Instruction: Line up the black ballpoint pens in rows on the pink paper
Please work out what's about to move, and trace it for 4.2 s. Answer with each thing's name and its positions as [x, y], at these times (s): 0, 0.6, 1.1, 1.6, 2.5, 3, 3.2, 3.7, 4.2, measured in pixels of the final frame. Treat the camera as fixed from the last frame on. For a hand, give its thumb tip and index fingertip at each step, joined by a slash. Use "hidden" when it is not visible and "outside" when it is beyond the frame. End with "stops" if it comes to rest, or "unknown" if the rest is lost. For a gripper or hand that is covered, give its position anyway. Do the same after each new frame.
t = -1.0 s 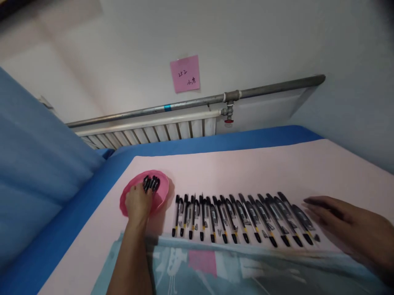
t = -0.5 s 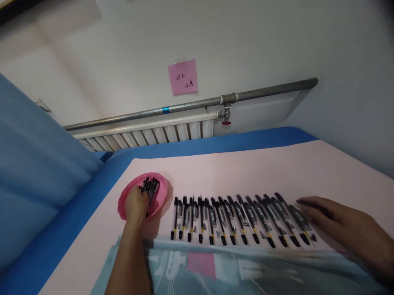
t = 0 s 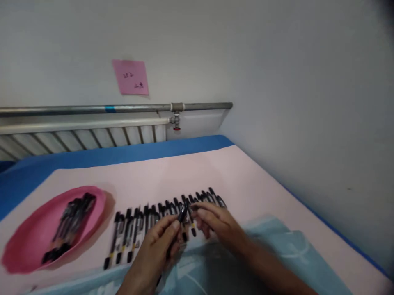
black ballpoint pen: [178, 223] [187, 237] [169, 239] [164, 235] [173, 218] [238, 186] [236, 187] [225, 194] [224, 196]
left hand: [182, 219]/[184, 220] [192, 231]/[191, 235] [175, 223]/[173, 220] unknown
right hand: [199, 210]/[191, 209] [201, 210]/[202, 213] [182, 249]/[180, 233] [169, 279]/[166, 271] [187, 245]/[185, 244] [242, 201]/[242, 205] [239, 202]/[239, 207] [235, 203]/[236, 208] [234, 205]/[237, 211]

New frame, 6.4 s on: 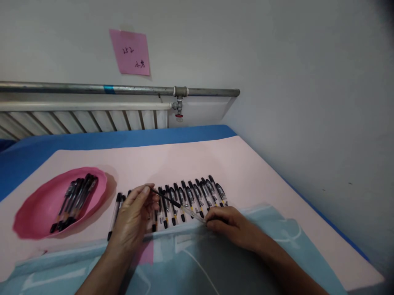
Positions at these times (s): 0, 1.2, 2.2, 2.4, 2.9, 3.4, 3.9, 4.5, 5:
black ballpoint pen: [188, 211] [237, 199] [223, 190] stops
thin pen ink refill: [165, 197] [160, 198] [232, 180] [226, 183] hidden hidden hidden hidden hidden
left hand: [151, 187]/[152, 185] [147, 190]/[146, 187] [172, 201]/[171, 195] [165, 199]/[165, 193] [162, 195]/[163, 192] [160, 195]/[163, 193] stops
right hand: [211, 222]/[209, 229] [233, 194]/[233, 197] [238, 191]/[234, 193] [233, 193]/[230, 195] [218, 185]/[211, 182] [213, 186]/[206, 183] [213, 186]/[209, 187] [235, 181]/[231, 182] [233, 191]/[230, 194]

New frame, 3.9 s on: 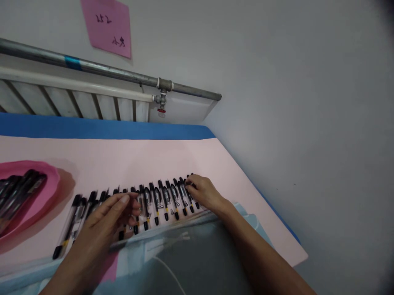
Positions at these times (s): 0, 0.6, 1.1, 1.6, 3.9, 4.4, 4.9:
black ballpoint pen: hidden hidden hidden hidden hidden outside [51, 171]
left hand: [130, 198]/[134, 194] [132, 200]/[133, 196] [132, 199]/[132, 196] [137, 202]/[135, 198] [126, 199]/[128, 196] outside [55, 184]/[60, 177]
right hand: [190, 186]/[186, 186] [211, 181]/[207, 181] [208, 190]/[205, 193] [205, 176]/[201, 171] [210, 183]/[205, 183] [206, 182]/[206, 180] [204, 180]/[203, 179]

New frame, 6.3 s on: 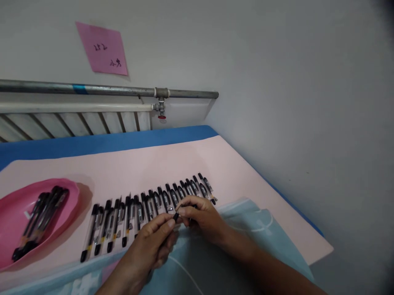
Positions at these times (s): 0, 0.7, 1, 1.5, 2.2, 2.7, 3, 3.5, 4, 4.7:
black ballpoint pen: [169, 230] [165, 235] [166, 233] [166, 236] [163, 242] [154, 237] [164, 246] [164, 243] [183, 219] [214, 184]
thin pen ink refill: hidden hidden hidden hidden [182, 208] [193, 211] [171, 245] [167, 245] [185, 219] [215, 185]
left hand: [176, 218]/[179, 224] [175, 219]/[176, 228] [174, 218]/[175, 227] [176, 219]/[176, 229] [171, 220]/[180, 229] [164, 212]/[167, 213] [172, 220]/[174, 217] [173, 221]/[167, 206] [173, 224]/[171, 209] [167, 220]/[167, 211]
right hand: [180, 209]/[178, 210] [177, 210]/[175, 209] [178, 210]/[175, 207] [178, 211]/[177, 211] [189, 195]/[184, 196] [201, 184]/[199, 183] [175, 210]/[172, 207] [174, 216]/[173, 216] [191, 198]/[195, 202] [208, 174]/[211, 175]

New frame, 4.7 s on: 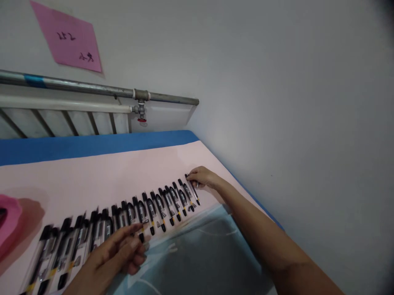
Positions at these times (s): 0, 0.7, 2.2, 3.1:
thin pen ink refill: [194, 190] [194, 195] [207, 191] [204, 198]
right hand: [187, 179]/[190, 181] [188, 182]/[188, 186] [200, 179]/[200, 179] [198, 187]/[198, 189]

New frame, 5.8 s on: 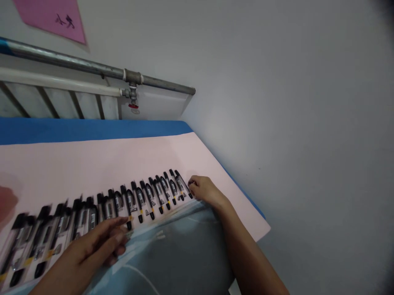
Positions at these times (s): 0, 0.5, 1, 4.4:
right hand: [192, 185]/[187, 186] [193, 187]/[189, 189] [191, 178]/[186, 170] [194, 201]/[190, 196]

